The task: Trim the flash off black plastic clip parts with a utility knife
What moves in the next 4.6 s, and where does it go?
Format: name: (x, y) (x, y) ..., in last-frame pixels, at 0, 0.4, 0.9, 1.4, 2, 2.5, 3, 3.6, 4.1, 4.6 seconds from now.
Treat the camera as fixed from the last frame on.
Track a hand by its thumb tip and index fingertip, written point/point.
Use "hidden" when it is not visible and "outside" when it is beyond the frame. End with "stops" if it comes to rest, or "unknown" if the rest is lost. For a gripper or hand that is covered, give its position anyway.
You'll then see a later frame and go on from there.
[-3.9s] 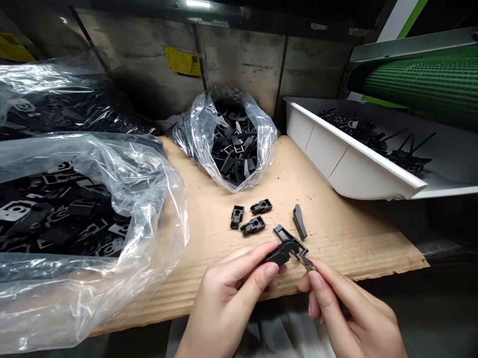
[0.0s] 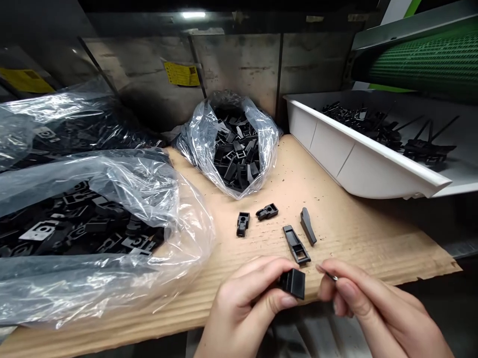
utility knife: hidden (311, 291) (287, 278) (259, 262) (95, 67) (182, 172) (202, 200) (324, 323) (271, 282) (264, 304)
small black plastic clip: (293, 282) (293, 280) (154, 280) (16, 280) outside hidden hidden (265, 292) (235, 281) (235, 290)
large clear bag of black parts: (93, 229) (93, 229) (93, 229) (93, 229) (44, 195) (81, 235) (54, 210) stops
left hand: (291, 289)/(308, 274) (288, 287)/(306, 268) outside/(300, 333) (42, 289)/(38, 264) outside unknown

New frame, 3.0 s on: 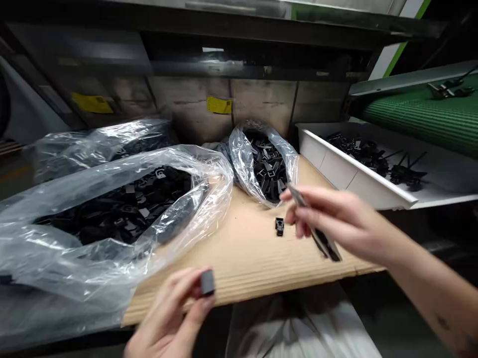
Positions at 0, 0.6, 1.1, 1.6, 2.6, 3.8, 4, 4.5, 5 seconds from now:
utility knife: (302, 204) (353, 282) (316, 260) (314, 273) (320, 264) (328, 268) (338, 261) (340, 273) (331, 260)
small black plastic clip: hidden (315, 259) (300, 258) (303, 263) (307, 258) (312, 266) (311, 266) (305, 258) (306, 256)
right hand: (297, 211)/(279, 202) (360, 291)/(341, 279) (320, 268)/(308, 261) (315, 275)/(316, 300) (327, 275)/(314, 261) (331, 265)/(338, 288) (340, 262)/(344, 281) (334, 279)/(321, 276) (319, 261)/(315, 257)

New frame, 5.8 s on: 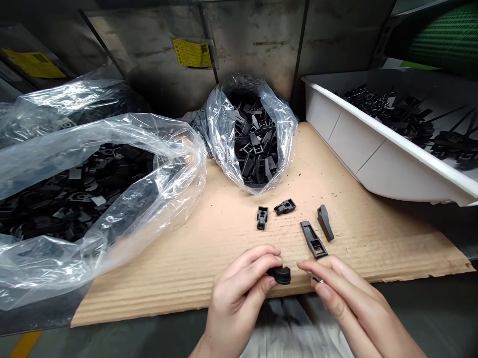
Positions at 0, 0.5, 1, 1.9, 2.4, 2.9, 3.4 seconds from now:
utility knife: (317, 279) (319, 278) (321, 277) (334, 277) (341, 293) (375, 283) (390, 290)
small black plastic clip: (279, 274) (146, 259) (295, 271) (290, 262) (294, 267) (293, 266) (291, 284)
left hand: (268, 274)/(286, 268) (143, 272)/(160, 248) (288, 272)/(309, 263) (287, 273)/(300, 257) (291, 275)/(315, 264) (289, 272)/(298, 257) (288, 261)/(286, 290)

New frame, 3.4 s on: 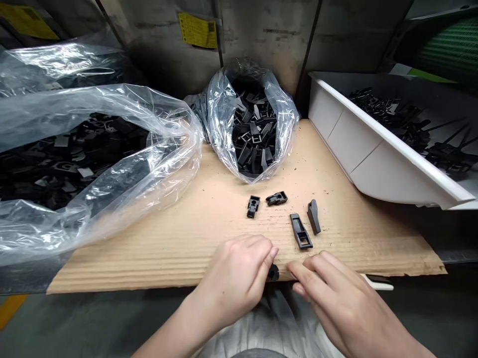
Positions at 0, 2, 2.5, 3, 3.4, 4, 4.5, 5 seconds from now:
utility knife: (366, 282) (352, 288) (329, 279) (308, 271) (294, 266) (297, 260) (298, 283) (313, 257)
small black plastic clip: (273, 271) (147, 224) hidden hidden hidden hidden hidden hidden
small black plastic clip: (253, 206) (253, 206) (251, 208) (274, 252) (276, 256) (279, 260) (278, 251) (262, 250)
left hand: (272, 249)/(267, 276) (190, 239)/(198, 224) (249, 199)/(239, 204) (273, 260)/(282, 240) (271, 258)/(288, 251) (274, 264)/(292, 250) (276, 257)/(287, 243) (269, 264)/(274, 250)
right hand: (306, 285)/(288, 273) (316, 270)/(318, 290) unknown

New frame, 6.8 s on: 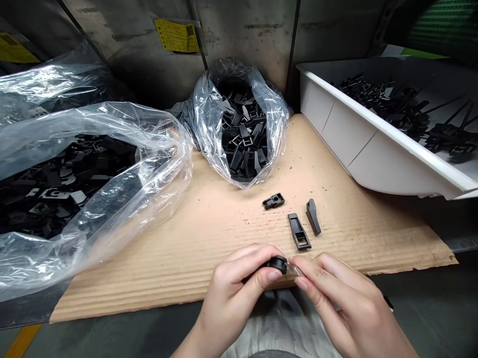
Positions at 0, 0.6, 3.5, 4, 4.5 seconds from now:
utility knife: (296, 271) (314, 264) hidden (304, 246) (295, 263)
small black plastic clip: (276, 265) (280, 273) hidden hidden hidden
small black plastic clip: (273, 201) (273, 201) (280, 262) (277, 270) (278, 263)
left hand: (280, 266)/(288, 274) (278, 275)/(293, 275) (283, 273)/(286, 258) (284, 272)/(291, 270) (283, 269)/(295, 259)
right hand: (304, 285)/(286, 267) (316, 273)/(299, 258) unknown

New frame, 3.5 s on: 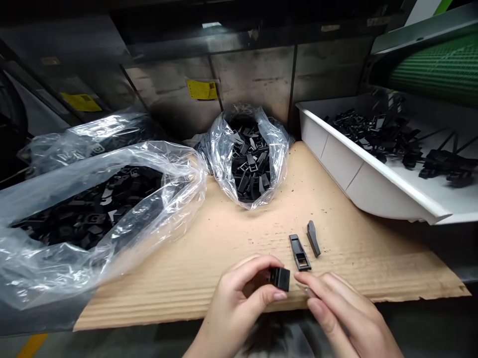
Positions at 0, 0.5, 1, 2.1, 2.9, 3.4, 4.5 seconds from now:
utility knife: hidden (306, 267) (296, 283) (337, 289) (301, 284) (299, 305) (307, 308)
small black plastic clip: (279, 277) (277, 284) (277, 277) (274, 274) (279, 280) (282, 290) (291, 302)
left hand: (284, 291)/(287, 276) (285, 290)/(291, 289) (284, 288)/(295, 277) (270, 286)/(280, 269) (286, 288)/(292, 283) (290, 296)/(297, 299) (279, 302)/(299, 291)

